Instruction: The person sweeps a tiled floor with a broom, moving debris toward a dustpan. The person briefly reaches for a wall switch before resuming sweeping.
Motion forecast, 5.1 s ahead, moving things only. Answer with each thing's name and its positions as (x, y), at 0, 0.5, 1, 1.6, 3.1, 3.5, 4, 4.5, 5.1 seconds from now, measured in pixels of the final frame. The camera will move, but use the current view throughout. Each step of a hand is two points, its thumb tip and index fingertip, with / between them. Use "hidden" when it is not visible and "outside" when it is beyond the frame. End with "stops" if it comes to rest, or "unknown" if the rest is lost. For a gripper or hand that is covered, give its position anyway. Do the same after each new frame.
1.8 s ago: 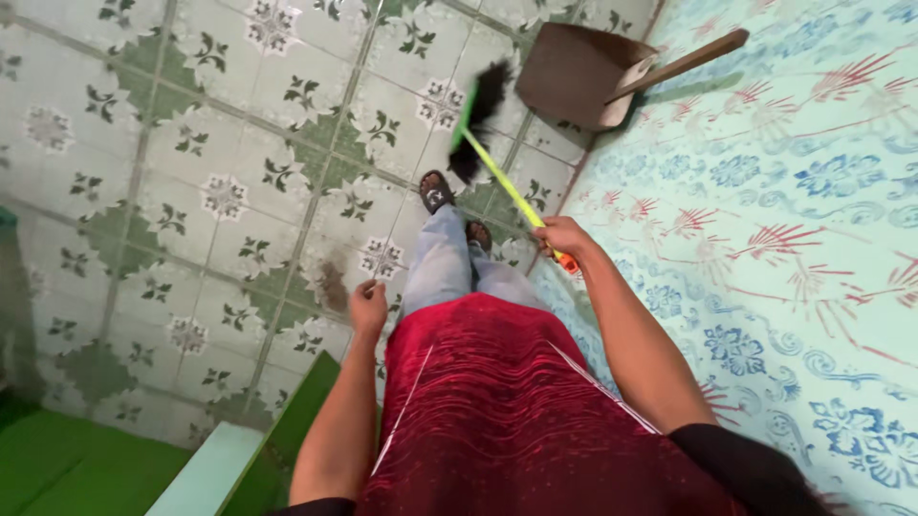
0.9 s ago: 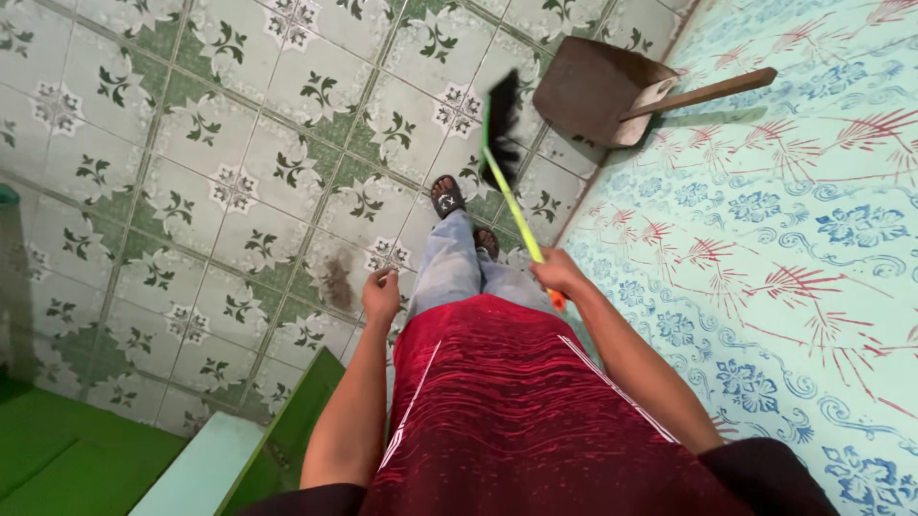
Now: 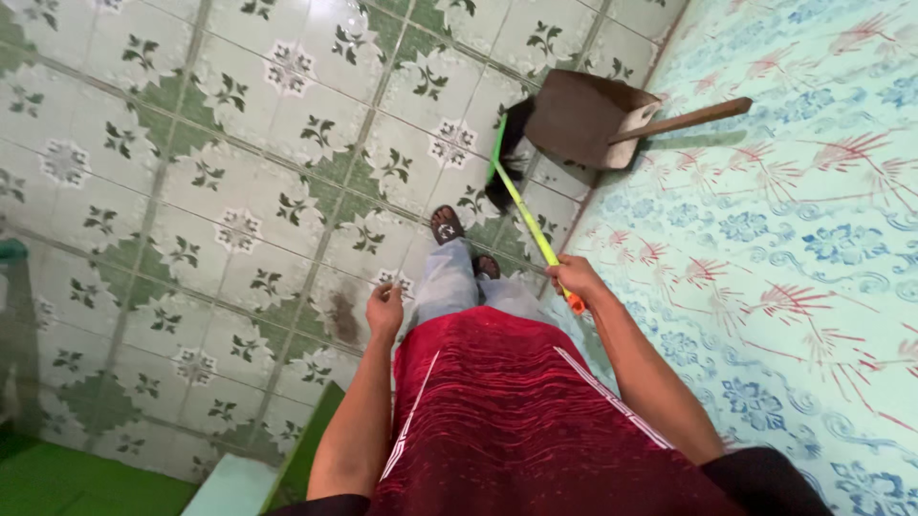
green broom with yellow handle and black bristles: (524, 211) (524, 156) (586, 105) (582, 30) outside outside outside outside outside
left hand: (398, 284)/(391, 282) (386, 248)/(380, 246) (394, 230)/(387, 232) (447, 143)/(438, 147) (464, 52)/(455, 60) (467, 35)/(454, 45) (487, 24)/(474, 30) (474, 29)/(461, 37) (474, 19)/(462, 27)
right hand: (547, 269)/(546, 269) (564, 238)/(568, 223) (611, 185)/(609, 178) (631, 114)/(628, 100) (625, 31)/(624, 42) (657, 15)/(654, 7) (712, 63)/(716, 62) (651, 46)/(646, 54) (654, 47)/(650, 37)

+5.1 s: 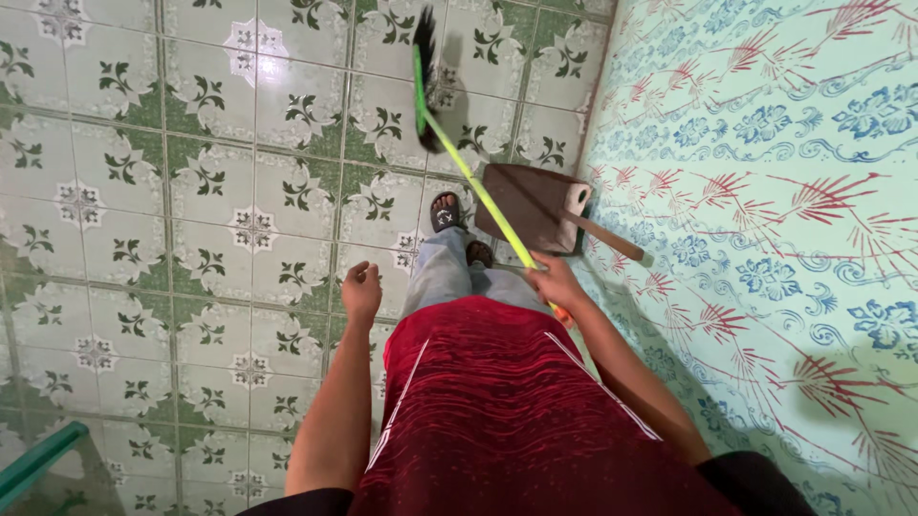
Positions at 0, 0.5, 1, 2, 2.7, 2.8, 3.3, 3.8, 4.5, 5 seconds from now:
green broom with yellow handle and black bristles: (475, 183) (580, 182) (508, 179) (573, 184) (466, 180) (466, 177) (492, 177) (516, 172) (557, 159) (554, 163)
right hand: (526, 272)/(526, 250) (588, 255)/(587, 254) (520, 241)/(520, 241) (588, 234)/(585, 226) (506, 235)/(501, 233) (515, 249)/(514, 236) (520, 220)/(520, 223) (538, 238)/(536, 239) (588, 259)/(590, 247) (555, 215)/(556, 222)

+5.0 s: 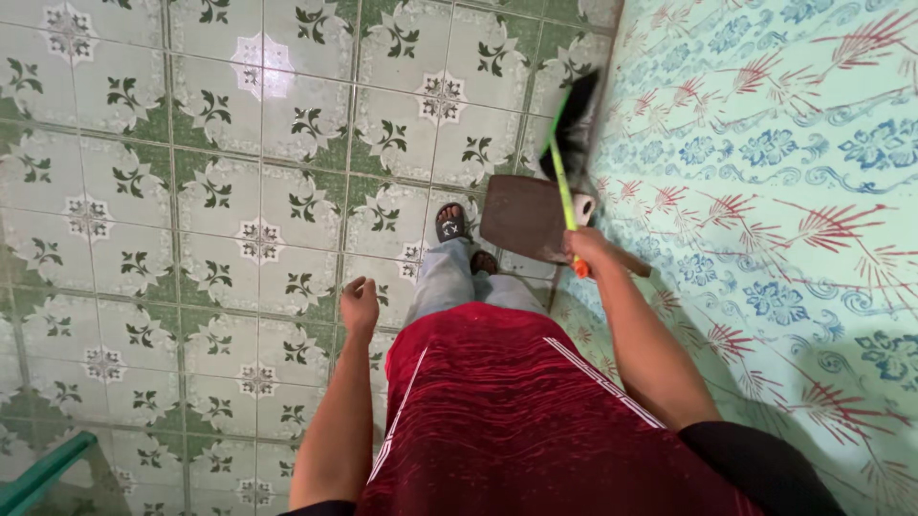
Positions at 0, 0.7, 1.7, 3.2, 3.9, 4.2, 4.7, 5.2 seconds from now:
green broom with yellow handle and black bristles: (562, 183) (509, 173) (534, 148) outside (602, 58) (539, 41) outside (644, 38)
left hand: (371, 279)/(363, 277) (354, 244)/(348, 243) (358, 236)/(352, 234) (408, 92)/(402, 99) (400, 97)/(393, 106) (402, 106)/(394, 113) (400, 89)/(392, 94) (401, 102)/(395, 108)
right hand: (563, 235)/(564, 242) (548, 277)/(551, 260) (558, 229)/(561, 212) (612, 100)/(611, 88) (619, 130)/(613, 134) (570, 105)/(562, 110) (622, 101)/(617, 91) (664, 104)/(660, 107)

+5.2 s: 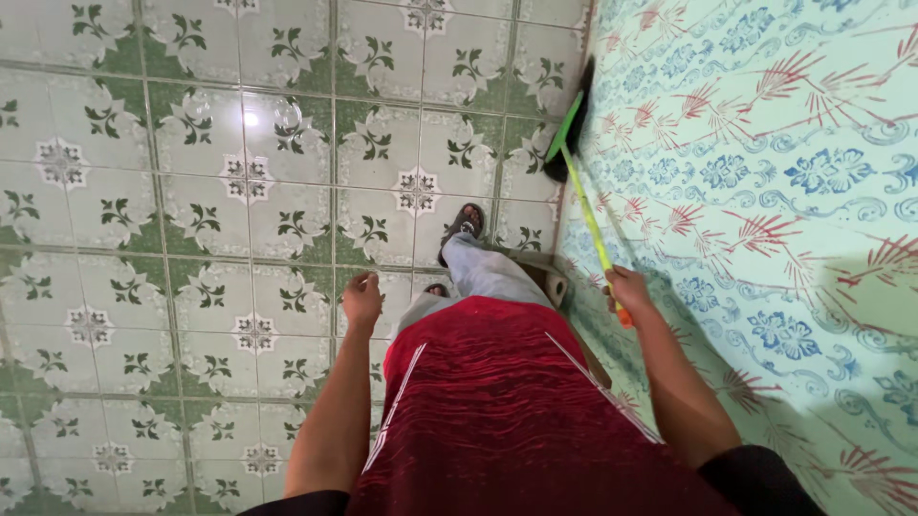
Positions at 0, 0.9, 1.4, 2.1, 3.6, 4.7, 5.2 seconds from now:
green broom with yellow handle and black bristles: (585, 208) (460, 203) (477, 223) (575, 186) (600, 130) (503, 87) (623, 99)
left hand: (376, 276)/(372, 275) (381, 276)/(375, 275) (385, 282)/(377, 282) (409, 238)/(399, 235) (399, 194)/(391, 194) (397, 161)/(388, 163) (383, 164)/(372, 166)
right hand: (606, 270)/(604, 264) (523, 275)/(517, 260) (513, 268)/(507, 269) (594, 270)/(598, 255) (608, 198)/(608, 195) (575, 184)/(576, 164) (648, 155)/(643, 157)

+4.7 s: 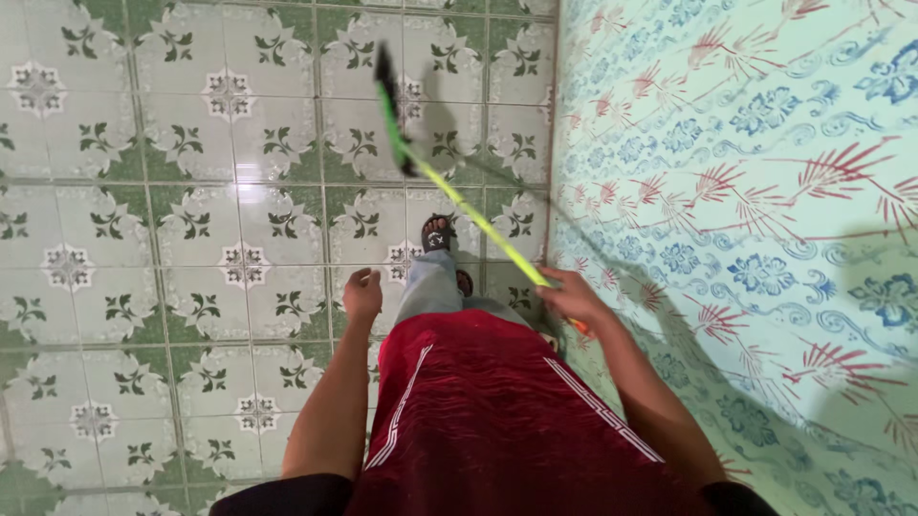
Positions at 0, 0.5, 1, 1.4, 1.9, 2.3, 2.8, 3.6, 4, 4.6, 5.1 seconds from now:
green broom with yellow handle and black bristles: (466, 209) (576, 201) (474, 198) (443, 192) (559, 205) (508, 207) (433, 198) (429, 192) (485, 164) (571, 137) (530, 111)
left hand: (377, 274)/(369, 272) (365, 277)/(355, 276) (365, 277)/(358, 277) (362, 267)/(354, 266) (364, 265)/(357, 265) (352, 275)/(343, 276) (357, 263)/(349, 263) (351, 262)/(343, 262) (359, 235)/(350, 235) (373, 221)/(362, 224) (411, 193)/(401, 197)
right hand: (538, 293)/(539, 270) (604, 250)/(601, 250) (505, 240)/(505, 242) (506, 263)/(504, 237) (578, 261)/(577, 257) (530, 257)/(528, 260) (496, 260)/(493, 245) (482, 243)/(480, 237) (541, 253)/(543, 236) (596, 184)/(592, 188) (553, 157)/(551, 164)

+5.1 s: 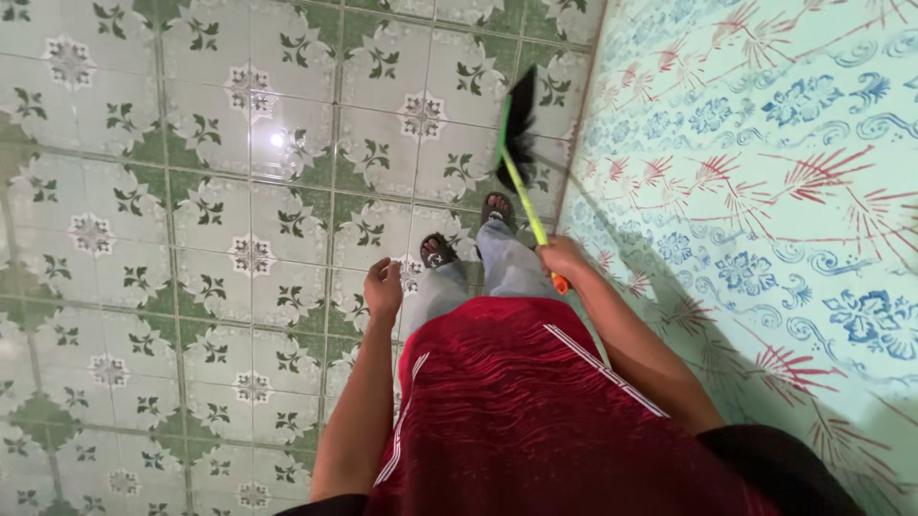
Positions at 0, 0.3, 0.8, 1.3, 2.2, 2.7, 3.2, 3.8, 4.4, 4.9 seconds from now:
green broom with yellow handle and black bristles: (524, 198) (473, 180) (522, 198) (576, 196) (451, 176) (570, 191) (558, 188) (440, 184) (560, 195) (528, 202)
left hand: (395, 265)/(386, 262) (389, 274)/(383, 274) (387, 281)/(379, 278) (382, 275)/(374, 272) (382, 279)/(374, 278) (391, 268)/(383, 266) (372, 281)/(364, 279) (371, 301)/(366, 299) (382, 279)/(376, 277) (367, 301)/(361, 298)
right hand: (539, 248)/(537, 253) (506, 225)/(506, 230) (572, 283)/(573, 265) (598, 251)/(594, 254) (514, 226)/(512, 217) (601, 265)/(602, 255) (570, 231)/(569, 239) (492, 231)/(494, 231) (594, 269)/(592, 264) (530, 246)/(539, 262)

